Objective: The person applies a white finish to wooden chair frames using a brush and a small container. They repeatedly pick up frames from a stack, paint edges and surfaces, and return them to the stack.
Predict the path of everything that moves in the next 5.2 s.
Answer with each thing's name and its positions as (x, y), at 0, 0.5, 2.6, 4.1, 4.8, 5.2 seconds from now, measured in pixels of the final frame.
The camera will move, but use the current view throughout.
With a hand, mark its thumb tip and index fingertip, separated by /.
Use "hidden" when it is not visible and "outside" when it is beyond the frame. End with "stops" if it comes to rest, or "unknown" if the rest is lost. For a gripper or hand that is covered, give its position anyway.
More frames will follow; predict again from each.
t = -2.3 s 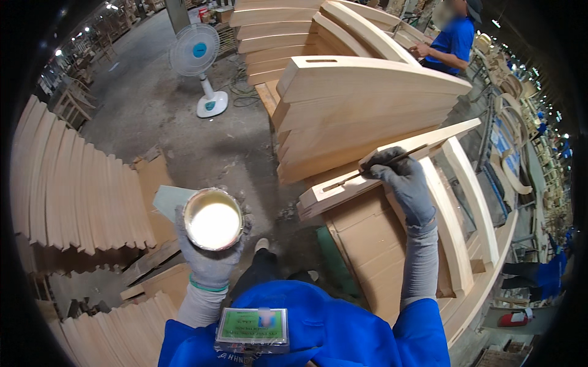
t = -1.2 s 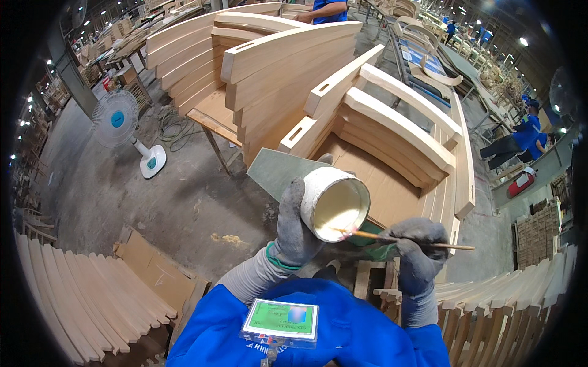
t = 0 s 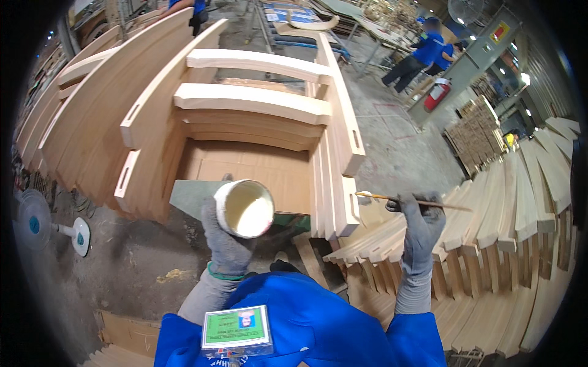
small cup of white finish: (244, 209) (229, 219) (199, 233) (208, 232) (185, 227) (182, 222)
thin wooden brush: (412, 201) (399, 209) (378, 187) (374, 240) (353, 203) (340, 204)
flat gray-green tapered plate: (194, 197) (183, 206) (152, 223) (163, 219) (149, 215) (150, 211)
left hand: (206, 201)/(231, 178) (195, 212)/(216, 191) (166, 229)/(181, 205) (188, 228)/(193, 206) (172, 220)/(182, 199) (169, 216)/(179, 195)
right hand: (403, 198)/(405, 199) (383, 207)/(384, 208) (364, 199)/(364, 195) (369, 236)/(368, 234) (344, 203)/(347, 197) (309, 218)/(313, 199)

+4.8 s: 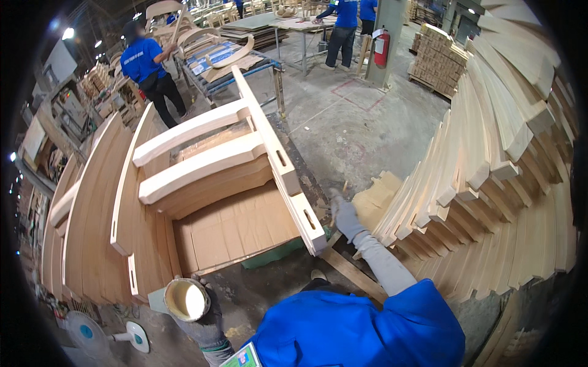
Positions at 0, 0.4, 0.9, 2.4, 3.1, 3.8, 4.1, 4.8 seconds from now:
small cup of white finish: (187, 299) (185, 296) (177, 287) (178, 305) (202, 264) (192, 281) (193, 287) (187, 299)
thin wooden brush: (340, 202) (329, 209) (316, 217) (326, 237) (315, 235) (329, 236) (332, 234) (331, 247)
flat gray-green tapered plate: (158, 301) (157, 298) (151, 290) (152, 308) (171, 264) (163, 285) (164, 289) (157, 304)
left hand: (174, 298)/(177, 279) (172, 296)/(174, 277) (159, 287)/(173, 267) (196, 291)/(177, 280) (191, 265)/(199, 246) (170, 283)/(188, 264) (177, 289)/(186, 270) (169, 304)/(180, 283)
right hand: (331, 207)/(332, 199) (308, 235)/(303, 217) (313, 219)/(313, 214) (300, 240)/(316, 222) (290, 240)/(305, 222) (302, 239)/(319, 219) (304, 239)/(323, 219) (308, 237)/(327, 219)

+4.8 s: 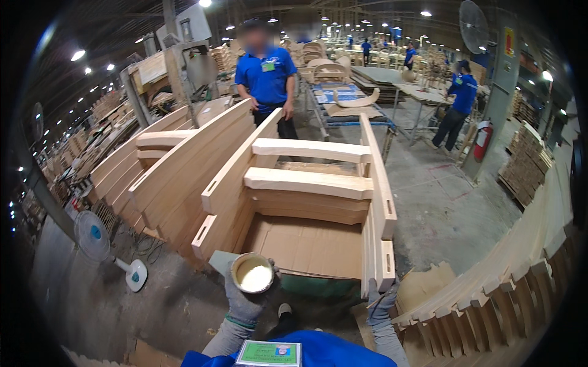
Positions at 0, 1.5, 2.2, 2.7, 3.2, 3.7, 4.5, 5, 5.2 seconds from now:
small cup of white finish: (253, 273) (181, 265) (184, 260) (202, 228) (179, 278) (187, 265) (173, 252) (185, 248) (189, 253)
thin wooden brush: (383, 297) (390, 293) (392, 299) (400, 251) (374, 261) (207, 262) (199, 250) (222, 252) (221, 244)
flat gray-green tapered plate: (221, 261) (158, 271) (159, 254) (175, 224) (150, 276) (156, 259) (147, 256) (160, 262) (165, 267)
wooden chair frame: (309, 183) (309, 183) (310, 182) (309, 164) stops
left hand: (234, 268)/(254, 258) (164, 266)/(176, 251) (193, 261)/(182, 246) (183, 225)/(202, 215) (156, 275)/(176, 260) (160, 260)/(182, 246) (147, 254)/(166, 236) (161, 256)/(176, 236) (167, 261)/(182, 242)
right hand: (370, 280)/(392, 273) (379, 280)/(399, 272) (389, 288)/(390, 279) (391, 247)/(392, 241) (357, 259)/(355, 253) (204, 276)/(201, 261) (198, 252)/(202, 244) (215, 256)/(225, 250) (220, 243)/(223, 238)

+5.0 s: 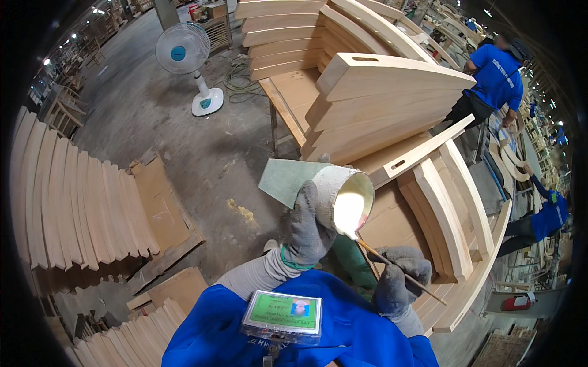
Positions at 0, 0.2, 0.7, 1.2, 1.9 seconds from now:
small cup of white finish: (344, 200) (338, 203) (260, 211) (254, 212) (249, 209)
thin wooden brush: (398, 270) (399, 250) (391, 184) (394, 182) (386, 180)
flat gray-green tapered plate: (287, 181) (286, 187) (213, 199) (207, 200) (202, 197)
left hand: (301, 183)/(338, 165) (300, 188)/(334, 173) (222, 202)/(253, 187) (216, 203)/(249, 188) (211, 201)/(239, 185)
right hand: (391, 270)/(399, 264) (401, 250)/(406, 246) (380, 183)/(381, 182) (388, 178)/(385, 176) (371, 179)/(370, 179)

